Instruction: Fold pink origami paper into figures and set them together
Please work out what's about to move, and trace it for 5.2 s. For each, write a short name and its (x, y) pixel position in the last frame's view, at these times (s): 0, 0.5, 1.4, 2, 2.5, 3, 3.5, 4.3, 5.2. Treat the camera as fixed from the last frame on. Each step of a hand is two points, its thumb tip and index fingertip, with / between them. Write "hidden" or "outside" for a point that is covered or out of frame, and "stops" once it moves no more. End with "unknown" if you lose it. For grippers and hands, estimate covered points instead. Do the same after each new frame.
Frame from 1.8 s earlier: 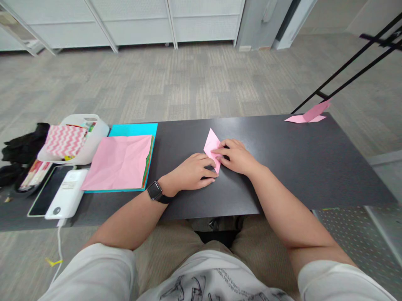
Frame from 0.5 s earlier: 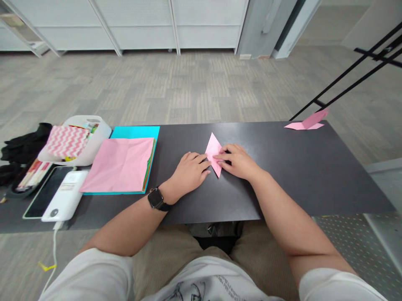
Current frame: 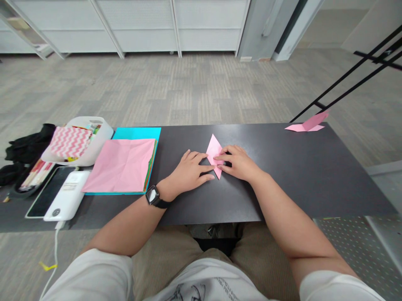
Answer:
pink folded origami paper: (215, 155) (215, 155) (215, 155) (213, 159) (213, 162) stops
left hand: (212, 176)/(216, 168) (213, 184)/(219, 180) (201, 161)/(206, 156) (203, 160)/(206, 156) (206, 162)/(209, 156) (209, 161)/(208, 161) (206, 161)/(208, 162) (204, 166)/(210, 166) (207, 170)/(210, 170)
right hand: (219, 165)/(213, 161) (220, 165)/(214, 160) (219, 166)/(213, 160) (217, 169)/(210, 150) (218, 161)/(215, 160) (217, 160)/(218, 161) (217, 161)/(216, 161) (221, 165)/(215, 166) (223, 165)/(221, 165)

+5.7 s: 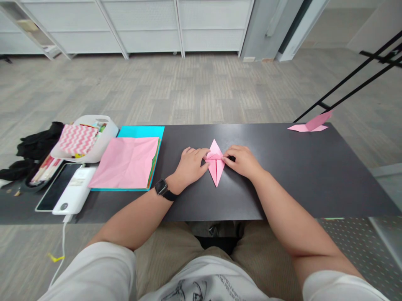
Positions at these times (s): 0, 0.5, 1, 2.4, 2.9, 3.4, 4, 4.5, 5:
pink folded origami paper: (215, 162) (215, 162) (217, 162) (218, 159) (217, 157) (216, 159) (217, 162) (220, 167) (221, 168)
left hand: (208, 163)/(210, 155) (209, 163)/(212, 160) (212, 163)/(215, 160) (213, 172)/(217, 176) (213, 166)/(214, 168) (211, 164)/(213, 161) (211, 163)/(212, 164) (211, 163)/(207, 169) (214, 165)/(220, 156)
right hand: (223, 159)/(224, 161) (223, 159)/(219, 161) (223, 158)/(225, 165) (225, 162)/(220, 160) (224, 168)/(221, 165) (225, 161)/(221, 163) (222, 164)/(217, 163) (224, 162)/(226, 167) (225, 163)/(230, 169)

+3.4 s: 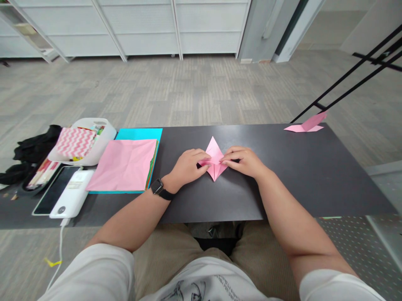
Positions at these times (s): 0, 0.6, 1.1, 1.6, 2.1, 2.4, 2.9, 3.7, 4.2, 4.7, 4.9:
pink folded origami paper: (214, 160) (214, 163) (218, 168) (218, 169) (219, 171) (219, 171) (220, 171) (218, 162) (223, 166) (214, 156) (214, 157)
left hand: (209, 165)/(211, 162) (208, 164)/(210, 165) (209, 164)/(205, 170) (212, 166)/(218, 157) (209, 160)/(215, 147) (211, 163)/(218, 156) (210, 162)/(216, 157) (203, 161)/(207, 156) (210, 169)/(213, 174) (207, 167)/(205, 168) (209, 168)/(205, 169)
right hand: (223, 162)/(219, 164) (220, 165)/(215, 164) (222, 162)/(224, 167) (222, 164)/(227, 170) (223, 165)/(228, 171) (222, 165)/(229, 171) (223, 165)/(227, 170) (237, 148)/(226, 158) (240, 142)/(226, 158) (228, 153)/(229, 145) (227, 156)/(229, 154)

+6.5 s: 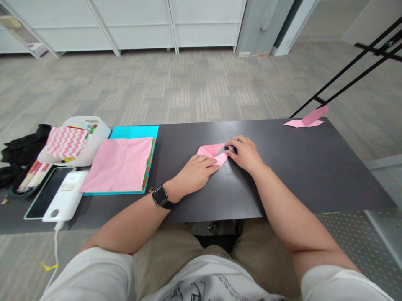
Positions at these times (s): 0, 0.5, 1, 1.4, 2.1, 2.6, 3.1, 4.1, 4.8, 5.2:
left hand: (211, 172)/(220, 169) (210, 170)/(220, 168) (210, 171)/(220, 168) (209, 168)/(218, 166) (210, 169)/(215, 170) (208, 168)/(211, 164) (206, 167)/(211, 162) (211, 175)/(214, 173) (208, 166)/(214, 165) (197, 157)/(204, 144)
right hand: (227, 151)/(225, 147) (230, 150)/(230, 145) (227, 152)/(229, 140) (226, 153)/(225, 146) (225, 154)/(224, 149) (232, 148)/(232, 139) (234, 145)/(233, 138) (228, 149)/(226, 146) (221, 157)/(220, 148) (221, 158)/(217, 150)

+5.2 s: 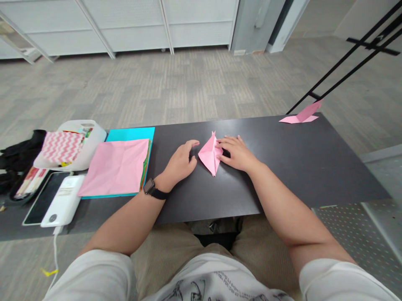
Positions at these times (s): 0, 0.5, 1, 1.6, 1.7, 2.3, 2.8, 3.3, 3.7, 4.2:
pink folded origami paper: (211, 155) (212, 157) (211, 158) (211, 158) (211, 158) (210, 160) (210, 163) (210, 163) (208, 160) (207, 159)
left hand: (193, 157)/(200, 144) (200, 159)/(204, 151) (199, 160)/(203, 150) (201, 158)/(205, 151) (201, 158)/(205, 152) (198, 166)/(205, 140) (201, 170)/(214, 159) (203, 168)/(207, 152) (203, 164)/(203, 148) (200, 160)/(200, 145)
right hand: (218, 157)/(214, 148) (218, 161)/(213, 157) (218, 162)/(204, 160) (218, 161)/(205, 160) (218, 162)/(207, 161) (219, 162)/(204, 165) (216, 165)/(206, 171) (218, 167)/(209, 172) (213, 169)/(211, 169) (214, 169)/(206, 164)

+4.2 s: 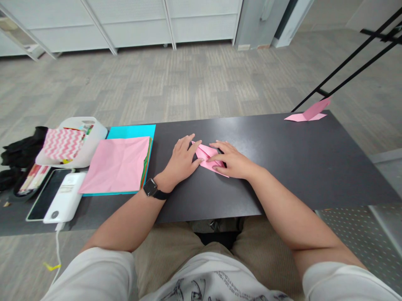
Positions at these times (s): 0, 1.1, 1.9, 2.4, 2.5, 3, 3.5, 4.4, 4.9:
left hand: (202, 159)/(202, 143) (206, 166)/(206, 151) (209, 164)/(211, 154) (211, 173)/(211, 154) (211, 174)/(211, 154) (205, 164)/(211, 161) (206, 165)/(210, 158) (202, 161)/(210, 153) (201, 158)/(208, 151)
right hand: (215, 168)/(207, 163) (216, 165)/(208, 156) (216, 161)/(210, 149) (216, 161)/(210, 151) (216, 161)/(210, 151) (217, 162)/(209, 151) (216, 163)/(210, 151) (219, 161)/(211, 151) (218, 153)/(212, 153)

